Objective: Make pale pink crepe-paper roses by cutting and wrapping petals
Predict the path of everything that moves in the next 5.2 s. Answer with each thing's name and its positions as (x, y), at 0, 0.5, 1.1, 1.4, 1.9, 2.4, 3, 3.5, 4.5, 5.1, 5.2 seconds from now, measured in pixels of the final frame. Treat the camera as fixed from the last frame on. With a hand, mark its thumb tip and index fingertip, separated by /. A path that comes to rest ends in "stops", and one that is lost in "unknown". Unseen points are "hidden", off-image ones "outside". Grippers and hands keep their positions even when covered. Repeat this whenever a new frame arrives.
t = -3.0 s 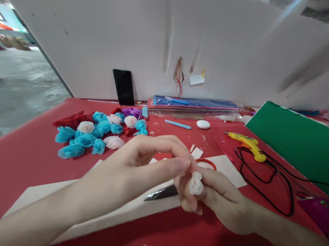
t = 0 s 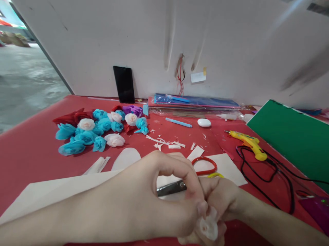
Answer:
pale pink crepe-paper rosebud on a stem: (208, 225) (216, 210) (212, 200) (212, 200) (206, 173) (207, 177) (207, 178) (204, 178) (195, 175) (201, 173) (203, 174)
left hand: (202, 208)/(193, 215) (214, 190)/(193, 216) (205, 187)/(197, 204) (208, 196)/(204, 212) (205, 179)/(201, 170) (211, 184)/(205, 178) (214, 180)/(208, 178) (215, 181)/(211, 184) (200, 176)/(214, 187) (205, 169)/(211, 174) (206, 174)/(212, 178)
right hand: (201, 222)/(200, 220) (214, 203)/(214, 222) (200, 203)/(209, 213) (195, 203)/(208, 216) (207, 173)/(206, 201) (200, 176)/(202, 204) (197, 178)/(192, 211) (190, 180)/(197, 218) (194, 182)/(194, 212) (188, 174)/(189, 203) (189, 175)/(185, 204)

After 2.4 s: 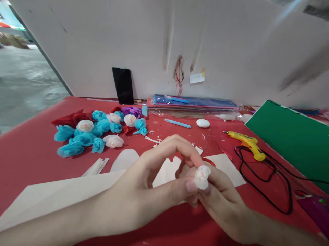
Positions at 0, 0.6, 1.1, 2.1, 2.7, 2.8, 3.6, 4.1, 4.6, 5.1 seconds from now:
pale pink crepe-paper rosebud on a stem: (202, 177) (202, 178) (200, 178) (191, 176) (197, 173) (199, 175) (199, 194) (202, 206) (206, 212) (201, 190)
left hand: (206, 184)/(201, 178) (208, 180)/(204, 178) (209, 181)/(206, 184) (196, 177)/(209, 187) (201, 169)/(207, 174) (201, 174)/(207, 178) (206, 200)/(207, 200) (199, 214)/(206, 214) (207, 222)/(205, 220) (201, 194)/(201, 200)
right hand: (195, 176)/(198, 204) (193, 178)/(188, 211) (186, 181)/(193, 218) (191, 182)/(190, 212) (184, 175)/(186, 204) (186, 175)/(182, 204) (197, 199)/(204, 230) (198, 211)/(213, 239) (208, 212)/(213, 231) (189, 188)/(196, 227)

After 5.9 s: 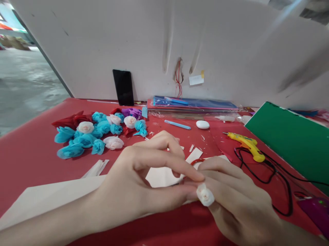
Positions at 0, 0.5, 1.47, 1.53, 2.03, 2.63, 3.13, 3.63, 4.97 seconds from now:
pale pink crepe-paper rosebud on a stem: (205, 195) (203, 195) (196, 186) (195, 188) (185, 192) (185, 193) (193, 179) (190, 181) (188, 177)
left hand: (204, 190)/(212, 187) (196, 193)/(209, 203) (188, 173)/(200, 180) (187, 170)/(196, 181) (183, 181)/(182, 193) (187, 171)/(181, 194) (192, 161)/(182, 195) (184, 171)/(177, 200) (181, 168)/(176, 183)
right hand: (195, 191)/(181, 196) (197, 188)/(185, 196) (191, 179)/(184, 186) (193, 179)/(184, 187) (191, 182)/(182, 191) (186, 183)/(175, 191) (185, 187)/(169, 205) (183, 187)/(168, 208) (180, 176)/(181, 198)

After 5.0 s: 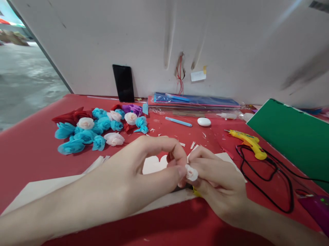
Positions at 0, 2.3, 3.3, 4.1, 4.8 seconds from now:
pale pink crepe-paper rosebud on a stem: (191, 174) (197, 130) (191, 140) stops
right hand: (183, 173)/(184, 195) (194, 133)/(191, 146) (188, 140)/(186, 150) (189, 140)/(186, 148) (191, 140)/(189, 149)

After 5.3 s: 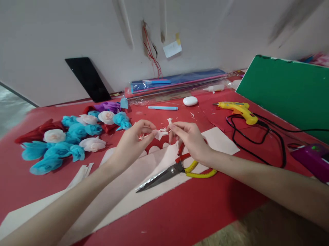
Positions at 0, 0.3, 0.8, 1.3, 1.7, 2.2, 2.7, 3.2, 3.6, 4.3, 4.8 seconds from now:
pale pink crepe-paper rosebud on a stem: (170, 122) (161, 124) (154, 159) (148, 159) (143, 166) (142, 171) (137, 162) (137, 156) (136, 152) (140, 150) (141, 151)
pale pink crepe-paper petal: (160, 135) (138, 121) (139, 141) (140, 148) (142, 154) (139, 160) (138, 152) (139, 145) (136, 141) (140, 140) (141, 142)
left hand: (159, 131)/(155, 130) (140, 118)/(138, 121) (131, 135)/(142, 143) (130, 140)/(147, 148) (134, 141)/(143, 158) (131, 146)/(140, 161) (122, 158)/(144, 154) (139, 157)/(145, 153) (143, 154)/(141, 155) (139, 151)/(140, 144) (141, 152)/(138, 142)
right hand: (168, 123)/(167, 135) (157, 130)/(155, 147) (153, 160)/(136, 164) (142, 164)/(153, 174) (140, 168)/(163, 185) (140, 174)/(151, 185) (131, 171)/(152, 192) (131, 169)/(147, 192) (141, 161)/(151, 193) (145, 155)/(152, 182) (142, 154)/(150, 181)

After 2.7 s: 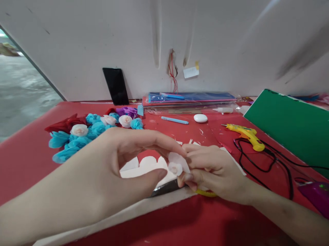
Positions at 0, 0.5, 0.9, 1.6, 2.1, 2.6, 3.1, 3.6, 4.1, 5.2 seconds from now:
pale pink crepe-paper rosebud on a stem: (176, 168) (177, 163) (179, 160) (179, 159) (182, 160) (184, 152) (184, 159) (186, 161) (186, 156) (190, 159)
pale pink crepe-paper petal: (178, 161) (179, 155) (179, 152) (180, 151) (182, 153) (183, 146) (180, 157) (180, 161) (181, 155) (187, 157)
left hand: (163, 163)/(187, 163) (176, 164)/(185, 162) (183, 163)/(188, 164) (180, 159)/(191, 155) (185, 161)/(190, 154) (180, 162)/(184, 139) (176, 160)/(181, 129) (183, 163)/(185, 128) (189, 160)/(183, 133) (180, 159)/(181, 133)
right hand: (183, 174)/(181, 195) (179, 172)/(180, 194) (185, 168)/(187, 194) (181, 163)/(183, 187) (181, 163)/(181, 185) (182, 159)/(184, 183) (184, 170)/(183, 203) (188, 170)/(187, 206) (176, 173)/(193, 204) (186, 170)/(195, 210)

